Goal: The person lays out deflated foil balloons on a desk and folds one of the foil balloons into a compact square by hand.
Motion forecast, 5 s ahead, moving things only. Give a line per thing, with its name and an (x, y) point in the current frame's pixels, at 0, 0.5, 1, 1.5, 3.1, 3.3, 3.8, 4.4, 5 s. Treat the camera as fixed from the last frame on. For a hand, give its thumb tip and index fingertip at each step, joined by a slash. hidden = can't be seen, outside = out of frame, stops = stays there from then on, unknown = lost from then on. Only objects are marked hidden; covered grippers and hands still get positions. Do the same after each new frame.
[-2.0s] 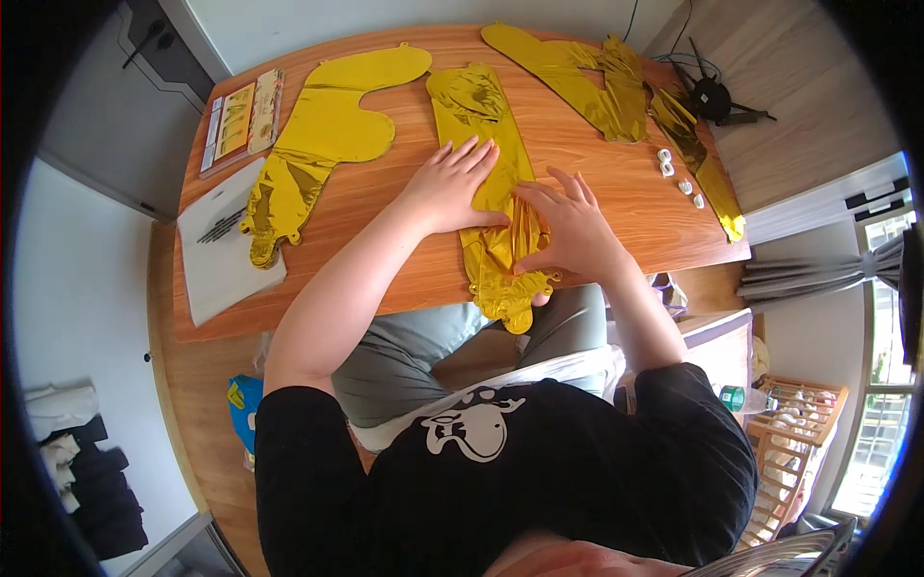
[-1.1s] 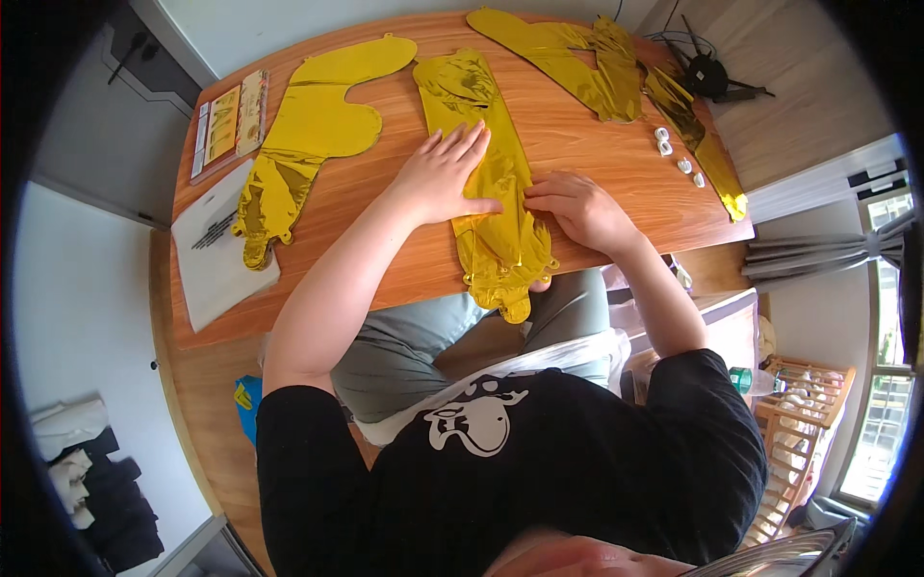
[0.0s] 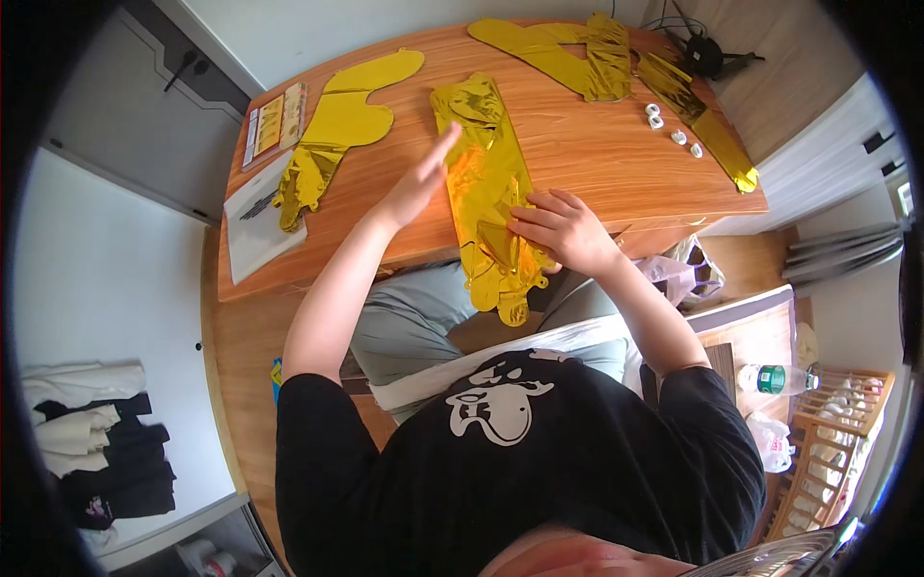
gold foil balloon: (489, 188) (492, 198) (492, 200) (492, 201) (490, 160) stops
left hand: (452, 171)/(456, 128) (468, 247)/(496, 225) (470, 246)/(497, 227) (469, 248)/(496, 227) (477, 217)/(464, 187) (472, 219)/(454, 181) (471, 228)/(459, 189) (489, 264)/(483, 222) (494, 264)/(493, 227)
right hand: (540, 243)/(515, 223) (544, 246)/(525, 224) (552, 246)/(537, 230) (550, 253)/(534, 233) (515, 199)/(518, 189) (513, 198)/(518, 194) (511, 196)/(526, 204) (513, 195)/(526, 197) (540, 216)/(553, 203)

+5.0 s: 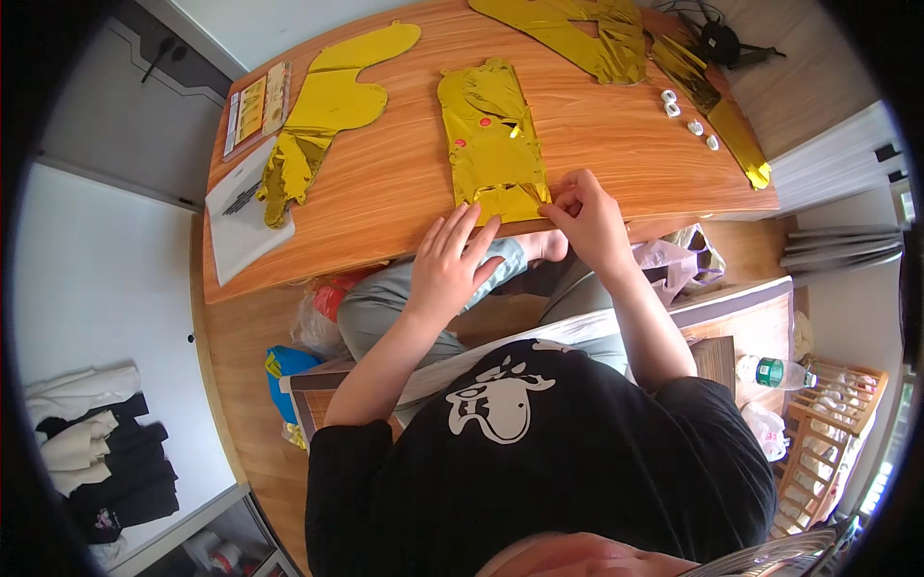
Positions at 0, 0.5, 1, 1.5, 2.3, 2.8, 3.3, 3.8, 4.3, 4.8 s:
left hand: (498, 259)/(497, 220) (495, 258)/(496, 220) (481, 248)/(463, 213) (446, 258)/(450, 216) (455, 268)/(462, 230) (513, 204)/(488, 150) (518, 207)/(484, 156) stops
right hand: (548, 208)/(562, 193) (557, 206)/(572, 195) (487, 243)/(474, 193) (487, 247)/(468, 200) (486, 249)/(468, 202) (530, 177)/(506, 144) (566, 217)/(557, 196) (550, 207)/(552, 201) stops

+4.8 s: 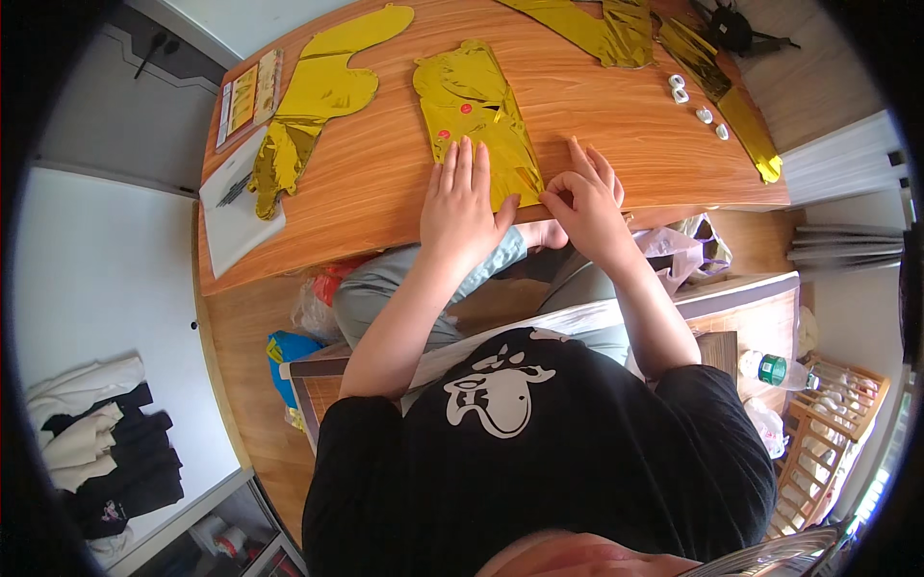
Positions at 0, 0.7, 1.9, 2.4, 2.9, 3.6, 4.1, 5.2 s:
gold foil balloon: (478, 124) (477, 125) (476, 127) (492, 144) (494, 158) (493, 161) (491, 172) (488, 129)
left hand: (512, 197)/(477, 145) (512, 197)/(478, 145) (492, 177)/(456, 135) (464, 236)/(470, 204) (473, 256)/(467, 211) (457, 218)/(468, 166) (452, 224)/(469, 180) (451, 166)/(430, 128)
right hand: (546, 198)/(552, 190) (545, 197)/(555, 193) (547, 222)/(536, 187) (561, 229)/(551, 216) (564, 242)/(556, 225) (547, 215)/(525, 174) (539, 214)/(520, 185) (520, 150)/(537, 132)

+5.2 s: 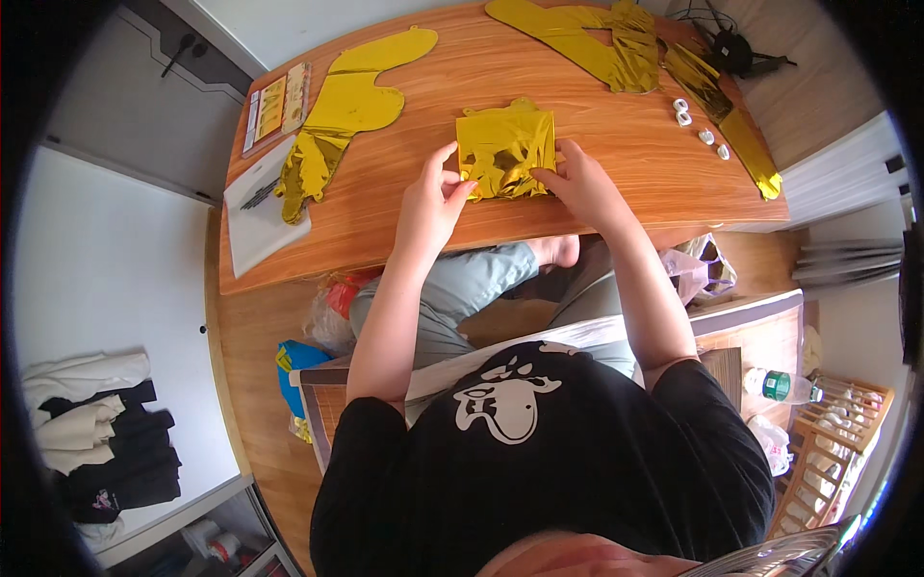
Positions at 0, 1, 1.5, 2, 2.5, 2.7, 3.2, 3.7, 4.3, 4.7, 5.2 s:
gold foil balloon: (507, 150) (510, 196) (510, 198) (509, 197) (509, 196) (510, 196) (505, 164) (504, 153) stops
left hand: (472, 183)/(454, 147) (467, 246)/(484, 215) (471, 244)/(485, 221) (470, 242)/(485, 219) (468, 237)/(484, 214) (468, 238)/(481, 219) (478, 220)/(469, 199) (473, 192)/(447, 152) (475, 182)/(457, 144) (512, 187)/(521, 145) (514, 194)/(522, 146)
right hand: (536, 171)/(552, 154) (568, 229)/(553, 219) (569, 238)/(551, 225) (566, 238)/(548, 219) (558, 231)/(550, 212) (560, 233)/(549, 218) (555, 208)/(557, 184) (540, 165)/(553, 147) (537, 163)/(555, 142) (538, 162)/(556, 142) (552, 188)/(564, 170)

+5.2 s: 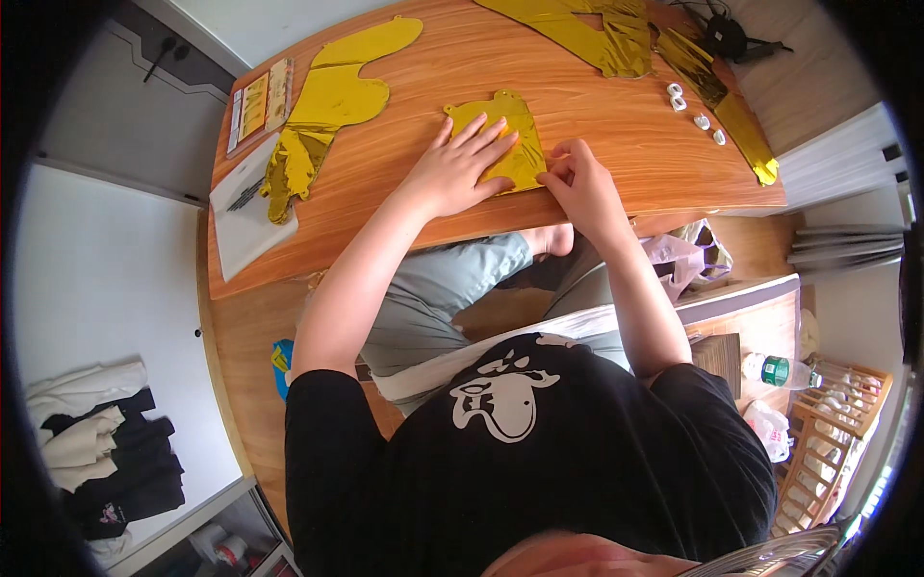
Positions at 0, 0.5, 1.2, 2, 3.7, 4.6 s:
left hand: (506, 184)/(512, 134) (504, 186)/(513, 135) (497, 170)/(488, 120) (456, 206)/(440, 119) (524, 161)/(491, 109) (527, 163)/(490, 107)
right hand: (545, 176)/(557, 157) (557, 179)/(570, 167) (499, 159)/(507, 116) (496, 164)/(507, 116) (569, 204)/(551, 185) (541, 187)/(551, 180)

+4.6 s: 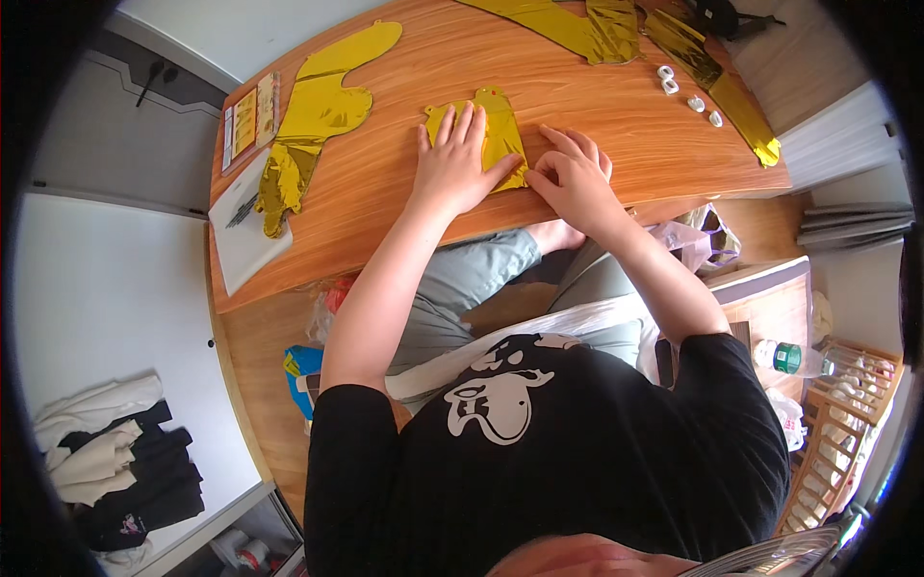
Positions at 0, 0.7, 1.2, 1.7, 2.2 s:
left hand: (516, 160)/(475, 106) (513, 158)/(474, 106) (498, 148)/(474, 108) (450, 183)/(443, 125) (445, 203)/(434, 120)
right hand: (531, 183)/(541, 176) (542, 185)/(534, 168) (522, 173)/(509, 121) stops

